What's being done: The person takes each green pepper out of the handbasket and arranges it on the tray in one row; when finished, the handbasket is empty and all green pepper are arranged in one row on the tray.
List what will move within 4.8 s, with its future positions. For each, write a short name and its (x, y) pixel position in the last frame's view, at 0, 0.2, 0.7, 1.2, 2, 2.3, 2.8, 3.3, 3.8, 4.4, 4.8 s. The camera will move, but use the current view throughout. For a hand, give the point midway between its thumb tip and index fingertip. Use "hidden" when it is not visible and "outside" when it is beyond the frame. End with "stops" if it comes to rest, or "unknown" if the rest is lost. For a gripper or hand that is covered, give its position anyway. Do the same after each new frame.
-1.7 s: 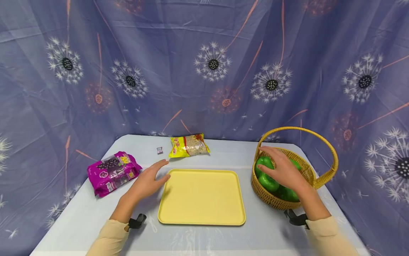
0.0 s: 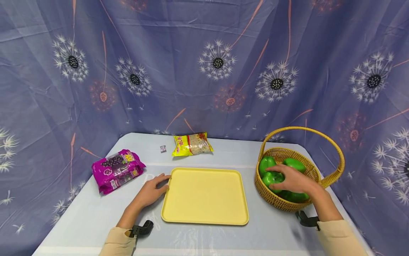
green bell pepper: (273, 181) (273, 180) (274, 178) (272, 166) (247, 162) (240, 163) (228, 165) (215, 166) (204, 167) (195, 166) (185, 167)
right hand: (269, 180) (270, 180) (272, 176) (271, 162) (246, 159) (237, 161) (224, 163) (212, 164) (200, 166) (191, 165) (181, 165)

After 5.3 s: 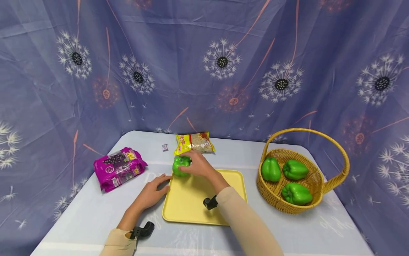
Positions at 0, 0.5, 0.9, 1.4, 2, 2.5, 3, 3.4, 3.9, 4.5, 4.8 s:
right hand: (177, 163) (177, 161) (177, 159) (191, 154) (207, 154) (228, 156) (251, 158) (267, 155) (281, 155) (286, 161) (289, 166)

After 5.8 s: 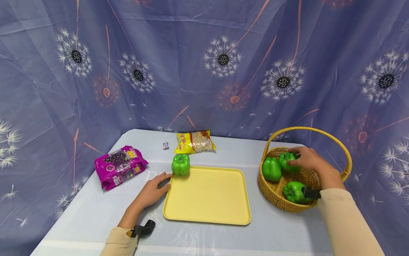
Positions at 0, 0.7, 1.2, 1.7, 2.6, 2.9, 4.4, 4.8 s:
green bell pepper: (289, 162) (287, 152) (285, 150) (280, 153) (256, 155) (246, 156) (214, 163) (207, 162)
right hand: (289, 158) (293, 148) (294, 146) (288, 149) (261, 153) (250, 155) (216, 161) (210, 160)

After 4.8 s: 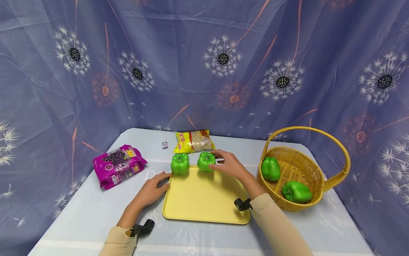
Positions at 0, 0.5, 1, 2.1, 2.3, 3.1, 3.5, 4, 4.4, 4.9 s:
green bell pepper: (206, 161) (199, 163) stops
right hand: (209, 160) (202, 160) (200, 162) (217, 162) (224, 163) (252, 168) (264, 171) (274, 181) (279, 190) (289, 196)

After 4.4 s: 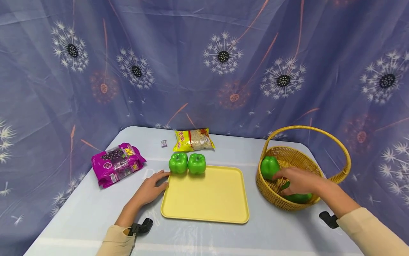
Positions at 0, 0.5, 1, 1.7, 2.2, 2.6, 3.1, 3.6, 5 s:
green bell pepper: (297, 194) (294, 192) (295, 192) (288, 183) (286, 175) (276, 164) (260, 159) (244, 160) (217, 164)
right hand: (279, 190) (289, 196) (294, 194) (288, 182) (288, 172) (279, 163) (262, 159) (246, 160) (218, 162)

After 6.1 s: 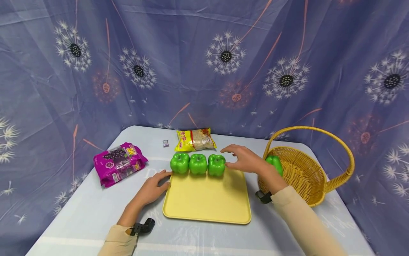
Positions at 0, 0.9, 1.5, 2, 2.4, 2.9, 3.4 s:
green bell pepper: (274, 166) (274, 166) (274, 167) (279, 164) (278, 163) (282, 163) (287, 161)
right hand: (223, 159) (253, 157) (274, 161) (280, 165) (278, 163) (283, 163) (289, 159)

